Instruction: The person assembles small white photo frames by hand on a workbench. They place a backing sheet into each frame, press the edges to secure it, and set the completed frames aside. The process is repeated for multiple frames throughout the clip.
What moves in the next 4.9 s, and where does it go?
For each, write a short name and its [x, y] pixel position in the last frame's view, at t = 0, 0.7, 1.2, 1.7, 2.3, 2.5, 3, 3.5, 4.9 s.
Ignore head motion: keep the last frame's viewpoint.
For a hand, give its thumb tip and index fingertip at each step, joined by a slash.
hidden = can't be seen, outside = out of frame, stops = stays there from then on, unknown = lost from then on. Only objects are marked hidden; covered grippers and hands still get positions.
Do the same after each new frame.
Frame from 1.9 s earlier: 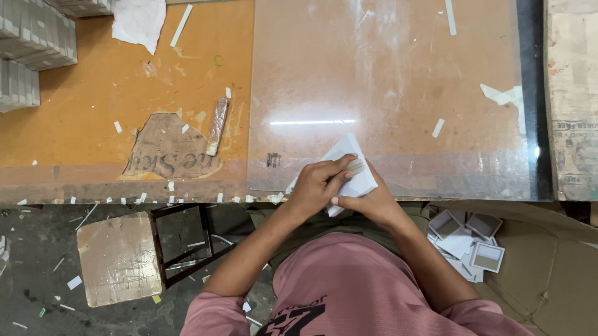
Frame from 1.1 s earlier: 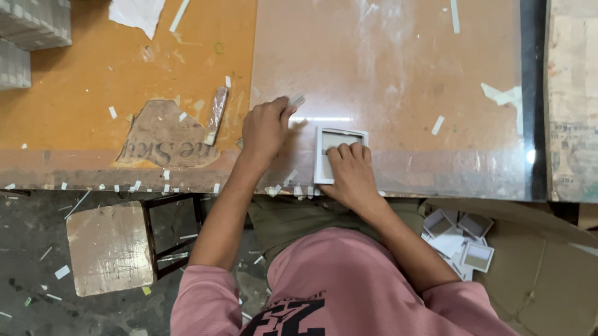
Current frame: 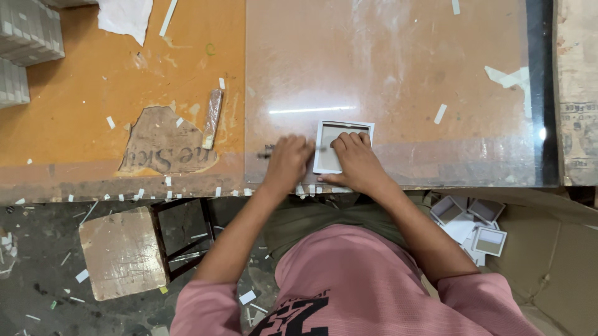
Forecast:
small white box frame with grey inside: [344, 148] [346, 145] [337, 145] [346, 130] [334, 159] [336, 157] [345, 151] [344, 159] [339, 156]
flat stick pressing tool: [292, 152] [282, 185] [286, 148] [282, 187] [288, 162] [290, 176] [270, 164] [277, 175] [301, 206]
left hand: [305, 152]/[313, 143] [290, 183]/[298, 172] [300, 144]/[306, 132] [295, 183]/[298, 169] [305, 149]/[307, 133] [302, 175]/[312, 159] [287, 161]/[295, 144] [293, 168]/[295, 150] [319, 199]/[322, 180]
right hand: [321, 179]/[334, 146] [322, 175]/[337, 135] [331, 182]/[328, 142] [329, 166]/[333, 137] [330, 191]/[318, 170] [330, 188]/[339, 176] [320, 172]/[330, 169] [324, 174]/[334, 173] [332, 150]/[334, 147]

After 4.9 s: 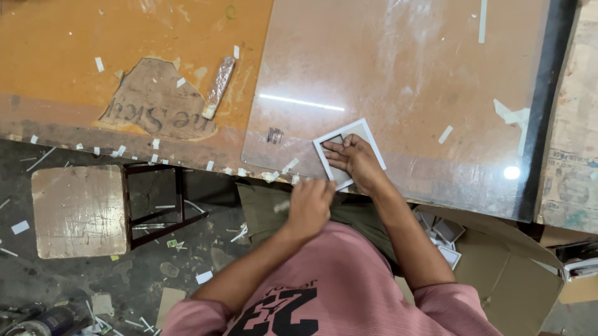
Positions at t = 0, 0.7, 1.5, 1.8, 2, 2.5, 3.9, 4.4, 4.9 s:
small white box frame with grey inside: [349, 155] [339, 143] [339, 138] [341, 138] [340, 140] [345, 135] [344, 145] [453, 203] [323, 131]
flat stick pressing tool: [306, 198] [280, 165] [288, 149] [286, 150] [284, 177] [314, 82] [298, 183] [297, 176] [287, 113]
left hand: [325, 194]/[333, 176] [289, 157]/[291, 140] [309, 147]/[315, 130] [306, 146]/[312, 130] [299, 173]/[307, 159] [334, 105]/[341, 95] [310, 183]/[318, 168] [309, 172]/[311, 160] [304, 106]/[312, 95]
right hand: [344, 148]/[347, 145] [337, 129]/[343, 115] [320, 149]/[324, 145] [323, 150]/[326, 145] [322, 156]/[324, 143] [322, 160]/[329, 145] [334, 177]/[326, 157] [497, 196]/[474, 173] [347, 129]/[335, 122]

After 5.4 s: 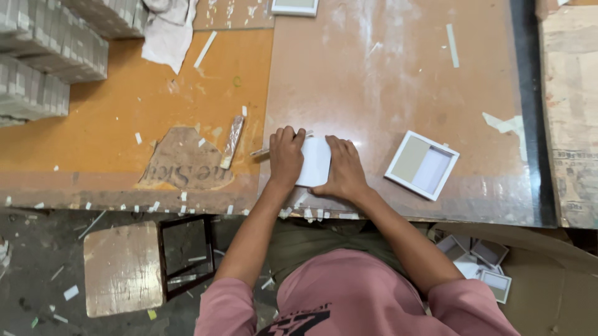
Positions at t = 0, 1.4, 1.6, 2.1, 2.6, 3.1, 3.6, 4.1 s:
small white box frame with grey inside: [307, 161] [369, 200] [474, 249] hidden hidden hidden hidden hidden
small white box frame with beige and lavender inside: [421, 165] [421, 165] [421, 165] [351, 157] [341, 159] [333, 164] [333, 170] [341, 128]
flat stick pressing tool: [282, 145] [257, 205] [273, 208] [298, 174] [298, 163] [303, 221] [295, 156] [287, 192]
left hand: [297, 140]/[303, 129] [266, 211]/[276, 199] [280, 209]/[287, 198] [311, 167]/[313, 158] [313, 162]/[315, 148] [318, 219]/[322, 205] [310, 162]/[318, 151] [302, 188]/[311, 178]
right hand: [312, 188]/[328, 136] [382, 234]/[389, 192] [473, 263]/[513, 221] [345, 196]/[347, 167] [330, 197]/[334, 184] [338, 201]/[347, 176] [337, 200]/[355, 180] [354, 166]/[351, 143]

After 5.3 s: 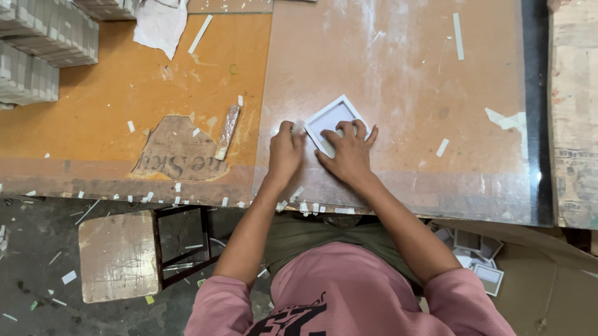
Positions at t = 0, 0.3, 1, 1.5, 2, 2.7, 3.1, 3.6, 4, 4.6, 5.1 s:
small white box frame with beige and lavender inside: [338, 129] [343, 138] [342, 136] [344, 133] [357, 163] [359, 160] [359, 172] [352, 177] [355, 178] [360, 170] [349, 171]
flat stick pressing tool: [291, 147] [295, 160] [306, 170] [310, 178] [300, 144] [299, 184] [328, 198] [318, 176] [324, 171] [322, 192] [339, 204]
left hand: [302, 129]/[297, 125] [316, 140]/[310, 141] [326, 166]/[328, 161] [327, 167]/[331, 159] [322, 146]/[325, 139] [310, 171]/[310, 163] [355, 192]/[347, 173] [322, 164]/[322, 146] [342, 168]/[360, 153] [357, 197]/[354, 169] [366, 210]/[366, 179]
right hand: [317, 155]/[324, 135] [319, 158]/[326, 150] [333, 146]/[332, 142] [332, 142]/[332, 139] [343, 195]/[358, 185] [348, 187]/[355, 179] [350, 214]/[348, 192] [360, 196]/[356, 204] [361, 203]/[358, 204] [353, 213]/[349, 203] [359, 220]/[360, 193]

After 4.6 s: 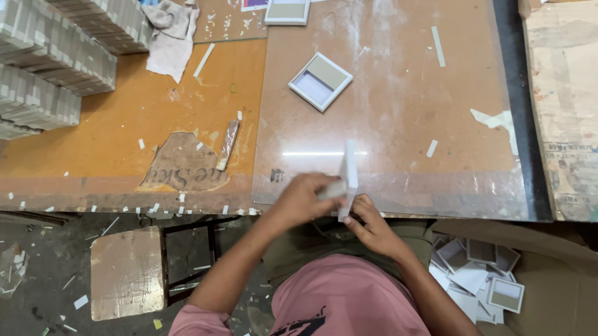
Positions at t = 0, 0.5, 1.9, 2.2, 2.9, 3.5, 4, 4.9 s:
small white box frame with beige and lavender inside: [349, 177] [339, 178] [312, 191] [336, 192] [334, 196] [326, 188] [320, 197] [338, 177]
flat stick pressing tool: [312, 198] [329, 210] [323, 210] [320, 205] [282, 175] [319, 212] [266, 171] [317, 176]
left hand: [346, 201]/[342, 176] [355, 215]/[354, 185] [345, 202]/[342, 195] [335, 198]/[333, 185] [309, 168]/[312, 168] [347, 214]/[335, 201] [278, 162]/[283, 161] [336, 183]/[341, 173]
right hand: [345, 221]/[341, 212] [352, 229]/[352, 203] [335, 223]/[340, 194] [341, 214]/[337, 200] [339, 208]/[334, 189] [346, 232]/[346, 209] [325, 216]/[322, 199] [329, 211]/[369, 166]

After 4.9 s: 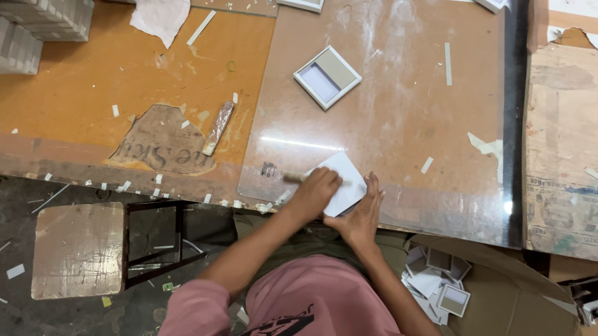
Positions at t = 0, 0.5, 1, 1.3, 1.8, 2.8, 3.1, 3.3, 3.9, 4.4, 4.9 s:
small white box frame with beige and lavender inside: [336, 184] [336, 182] [417, 241] [458, 307] hidden hidden hidden hidden hidden hidden hidden
small white box frame with beige and lavender inside: [327, 77] [327, 77] [327, 77] [327, 77] [323, 90] [337, 199] [330, 171] [323, 175] [346, 163] [346, 170] [315, 177]
flat stick pressing tool: [315, 181] [334, 186] [281, 203] [273, 187] [267, 187] [262, 190] [297, 199] [320, 207] [311, 200] [299, 213] [268, 166]
left hand: [333, 190]/[340, 180] [357, 200]/[361, 194] [296, 206]/[305, 199] [290, 188]/[295, 177] [286, 187]/[288, 178] [281, 177]/[278, 172] [304, 197]/[312, 179] [335, 201]/[342, 187] [333, 207]/[331, 176] [319, 210]/[321, 193] [296, 151]/[293, 137]
right hand: [323, 217]/[369, 176] [332, 208]/[377, 176] [399, 272]/[462, 252] [465, 295]/[540, 301] [310, 126]/[320, 95] [368, 191]/[356, 180] [350, 191]/[353, 179] [356, 200]/[356, 186] [338, 210]/[340, 180] [351, 196]/[340, 183] [330, 211]/[320, 198]

